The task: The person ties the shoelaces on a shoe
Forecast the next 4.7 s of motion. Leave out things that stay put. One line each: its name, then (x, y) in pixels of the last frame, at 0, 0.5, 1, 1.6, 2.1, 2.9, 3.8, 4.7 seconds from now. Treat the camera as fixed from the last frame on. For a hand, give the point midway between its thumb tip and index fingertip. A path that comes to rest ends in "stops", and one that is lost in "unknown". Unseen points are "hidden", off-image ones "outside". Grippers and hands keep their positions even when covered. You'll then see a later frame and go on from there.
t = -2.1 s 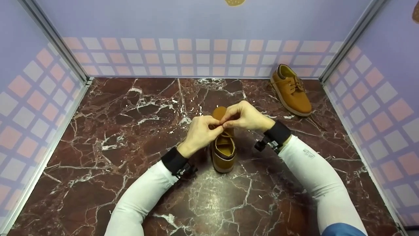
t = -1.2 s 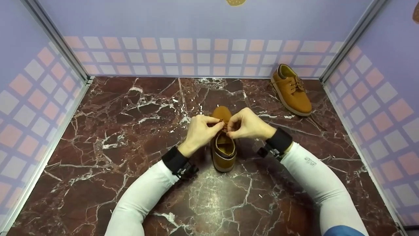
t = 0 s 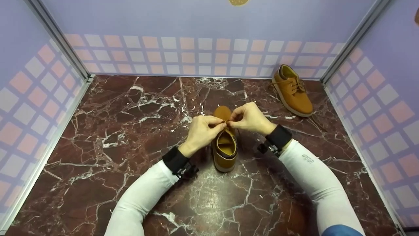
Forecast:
right hand: (228, 121) (224, 120) (228, 123) (226, 126) (227, 120) (227, 115) (234, 118) (235, 113)

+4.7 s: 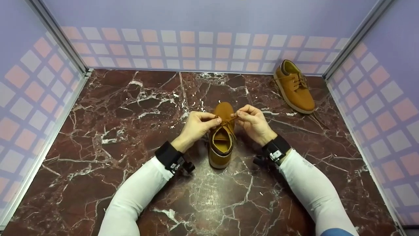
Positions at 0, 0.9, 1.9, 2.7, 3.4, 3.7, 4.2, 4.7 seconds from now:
tan leather lace-up shoe: (223, 136) (222, 136) (222, 136) (222, 134) (201, 121) (191, 111) (188, 106) (188, 106)
left hand: (219, 117) (215, 121) (206, 114) (211, 119) (189, 101) (175, 91) (166, 81) (227, 105)
right hand: (235, 110) (237, 118) (237, 112) (231, 118) (214, 102) (200, 94) (200, 89) (236, 85)

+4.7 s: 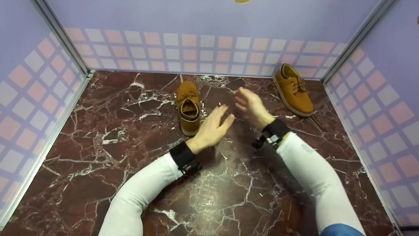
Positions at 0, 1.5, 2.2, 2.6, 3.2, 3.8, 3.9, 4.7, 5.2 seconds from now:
tan leather lace-up shoe: (293, 90) (292, 89) (281, 89) (266, 90) (246, 110) (237, 131) (236, 132) stops
left hand: (228, 107) (235, 118) (233, 117) (229, 114) (212, 94) (222, 125) (220, 129) (227, 128) (220, 122)
right hand: (237, 87) (293, 99) (285, 99) (275, 101) (259, 115) (251, 126) (249, 126) (241, 115) (250, 127)

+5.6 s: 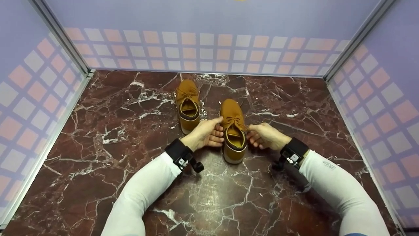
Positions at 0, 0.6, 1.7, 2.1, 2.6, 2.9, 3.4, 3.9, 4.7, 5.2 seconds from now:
left hand: (220, 121) (219, 119) (228, 114) (229, 105) (230, 99) (226, 100) (227, 110) (235, 110) (239, 117) (238, 115)
right hand: (245, 132) (252, 119) (250, 109) (251, 108) (259, 104) (256, 97) (241, 114) (247, 99) (235, 98) (230, 99)

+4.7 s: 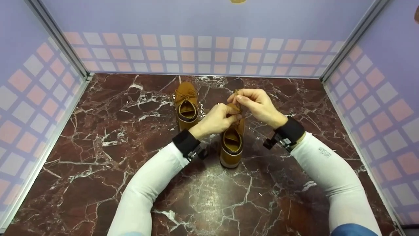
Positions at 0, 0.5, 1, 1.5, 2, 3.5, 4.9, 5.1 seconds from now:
left hand: (237, 117) (236, 116) (237, 112) (234, 111) (234, 111) (233, 112) (231, 111) (231, 105)
right hand: (233, 99) (228, 100) (236, 114) (246, 107) (249, 112) (237, 113) (244, 98) (255, 89)

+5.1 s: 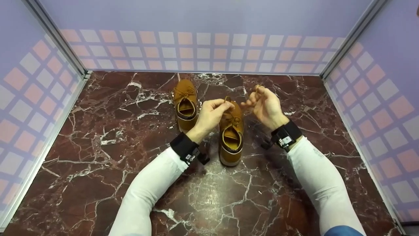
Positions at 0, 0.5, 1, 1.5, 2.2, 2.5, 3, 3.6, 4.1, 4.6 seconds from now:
left hand: (230, 103) (212, 92) (214, 110) (219, 105) (225, 127) (224, 127) (221, 129) (232, 116) (237, 113) (238, 113)
right hand: (254, 87) (266, 86) (267, 112) (260, 114) (248, 126) (249, 128) stops

